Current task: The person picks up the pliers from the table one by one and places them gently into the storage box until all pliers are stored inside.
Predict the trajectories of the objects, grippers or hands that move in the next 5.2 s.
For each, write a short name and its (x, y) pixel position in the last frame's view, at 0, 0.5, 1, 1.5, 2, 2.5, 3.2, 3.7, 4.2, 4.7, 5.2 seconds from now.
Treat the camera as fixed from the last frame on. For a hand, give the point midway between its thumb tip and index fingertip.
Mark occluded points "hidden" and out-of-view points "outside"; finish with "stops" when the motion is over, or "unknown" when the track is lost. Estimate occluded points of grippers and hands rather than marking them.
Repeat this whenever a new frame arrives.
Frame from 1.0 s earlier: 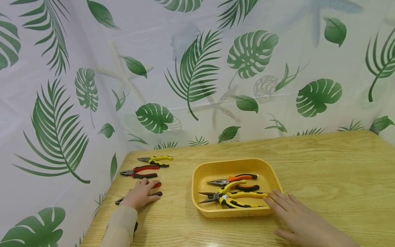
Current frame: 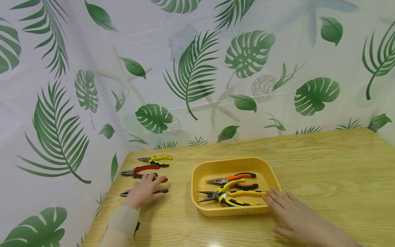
red and black combination pliers: (145, 189) (154, 184) (163, 181) (169, 178) (177, 176) (185, 174) (194, 174) (200, 172) (205, 169) (209, 168) (212, 165)
left hand: (175, 180) (185, 177) (193, 175) (199, 174) (206, 172) (214, 170) (222, 170) (227, 170) (232, 166) (236, 165) (239, 162)

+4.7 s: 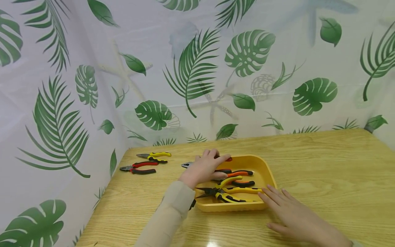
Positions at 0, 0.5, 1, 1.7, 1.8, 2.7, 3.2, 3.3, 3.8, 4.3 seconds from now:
red and black combination pliers: (207, 165) (210, 162) (216, 161) (221, 162) (221, 164) (224, 166) (224, 169) (224, 170) (225, 173) (224, 174)
left hand: (233, 162) (237, 160) (243, 159) (248, 159) (248, 160) (249, 162) (250, 165) (251, 166) stops

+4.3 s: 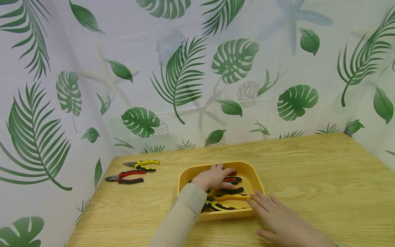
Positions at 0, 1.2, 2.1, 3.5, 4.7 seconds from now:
left hand: (239, 174) (239, 175) (236, 174) (237, 164) (211, 162)

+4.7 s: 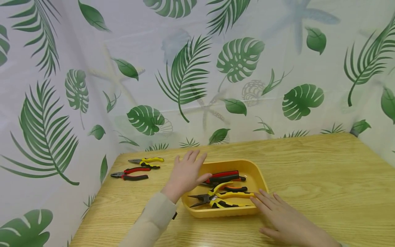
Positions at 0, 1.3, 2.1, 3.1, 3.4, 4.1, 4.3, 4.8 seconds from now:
left hand: (215, 160) (187, 169) (175, 166) (162, 162) (161, 163) (159, 166) (158, 168) (155, 170)

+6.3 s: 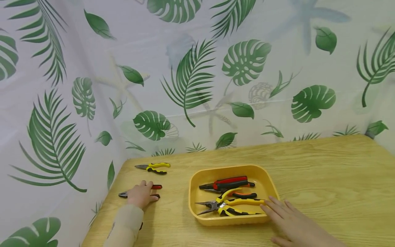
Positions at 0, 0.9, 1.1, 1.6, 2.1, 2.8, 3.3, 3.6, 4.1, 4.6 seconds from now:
red and black combination pliers: (141, 193) (142, 198) (143, 199) (143, 199) (142, 199) (142, 200) (142, 200) (142, 199) (147, 194) (153, 189)
left hand: (165, 186) (168, 193) (168, 192) (171, 191) (172, 191) (172, 190) (172, 190) (172, 189) (176, 185) (182, 182)

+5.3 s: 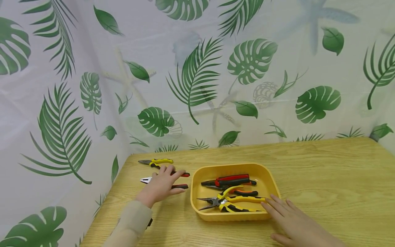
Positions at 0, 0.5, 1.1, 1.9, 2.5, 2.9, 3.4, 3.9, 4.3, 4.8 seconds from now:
red and black combination pliers: (165, 180) (176, 180) (188, 181) (201, 183) (210, 184) (216, 186) (220, 189) (221, 193) stops
left hand: (193, 176) (203, 176) (215, 177) (228, 179) (238, 180) (244, 182) (247, 185) (248, 189) (249, 191) (248, 192)

